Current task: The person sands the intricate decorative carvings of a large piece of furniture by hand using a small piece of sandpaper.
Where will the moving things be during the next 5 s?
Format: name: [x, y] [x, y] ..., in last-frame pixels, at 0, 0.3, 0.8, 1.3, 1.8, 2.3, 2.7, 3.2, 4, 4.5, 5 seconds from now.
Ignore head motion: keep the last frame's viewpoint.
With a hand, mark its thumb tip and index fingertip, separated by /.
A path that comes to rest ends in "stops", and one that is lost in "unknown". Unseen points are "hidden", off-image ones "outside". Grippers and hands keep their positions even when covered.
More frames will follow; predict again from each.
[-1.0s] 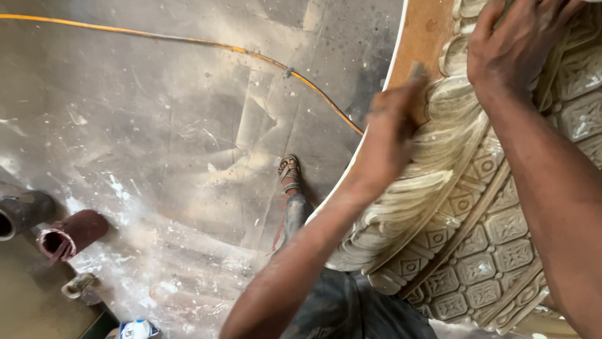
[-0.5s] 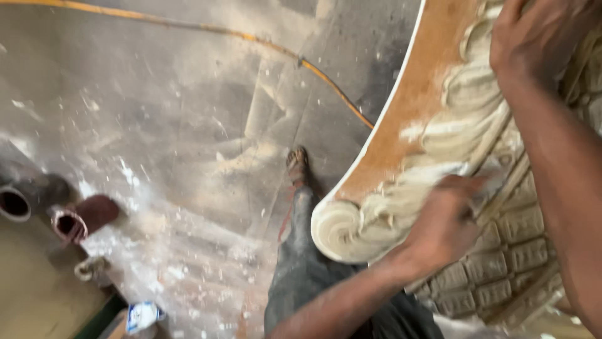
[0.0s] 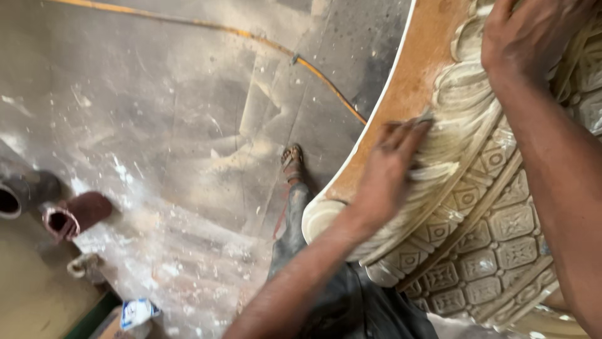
small gray piece of sandpaper: [422, 121] [391, 127] [408, 142] [411, 117] [377, 169] [383, 166] [376, 163] [371, 185] [369, 180] [390, 173] [383, 176]
left hand: [401, 175]/[425, 122] [380, 162]/[407, 125] [378, 183]/[407, 148] [388, 153]/[420, 130] [339, 195]/[370, 174] [355, 190]/[386, 168] [344, 180]/[372, 185] [350, 224]/[377, 189] [338, 207]/[370, 174] [363, 193]/[380, 185] [367, 181]/[391, 167]
right hand: [513, 3]/outside [516, 9]/outside outside outside/[517, 6] outside/[519, 14] [496, 17]/[517, 2] [452, 90]/[473, 63] [453, 101]/[469, 71] [460, 101]/[477, 74] [461, 98]/[487, 68] [455, 104]/[475, 78]

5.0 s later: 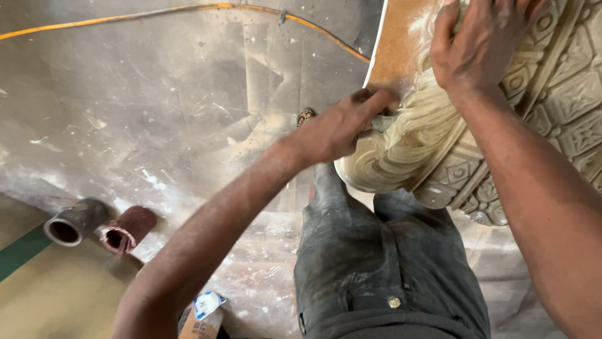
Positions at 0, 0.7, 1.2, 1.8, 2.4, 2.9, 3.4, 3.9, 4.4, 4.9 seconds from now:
small gray piece of sandpaper: [386, 115] [356, 125] [360, 119] [369, 113] hidden hidden [392, 17] [361, 111] outside outside
left hand: [369, 125]/[392, 103] [342, 139]/[353, 123] [355, 142]/[363, 116] [340, 130]/[368, 113] [345, 67]/[386, 48] outside [353, 35]/[398, 21] [329, 147]/[372, 139] outside outside
right hand: [458, 11]/outside [469, 3]/outside outside [452, 6]/outside [440, 15]/outside [434, 21]/outside [430, 31]/outside [431, 30]/outside [428, 36]/outside [424, 38]/outside

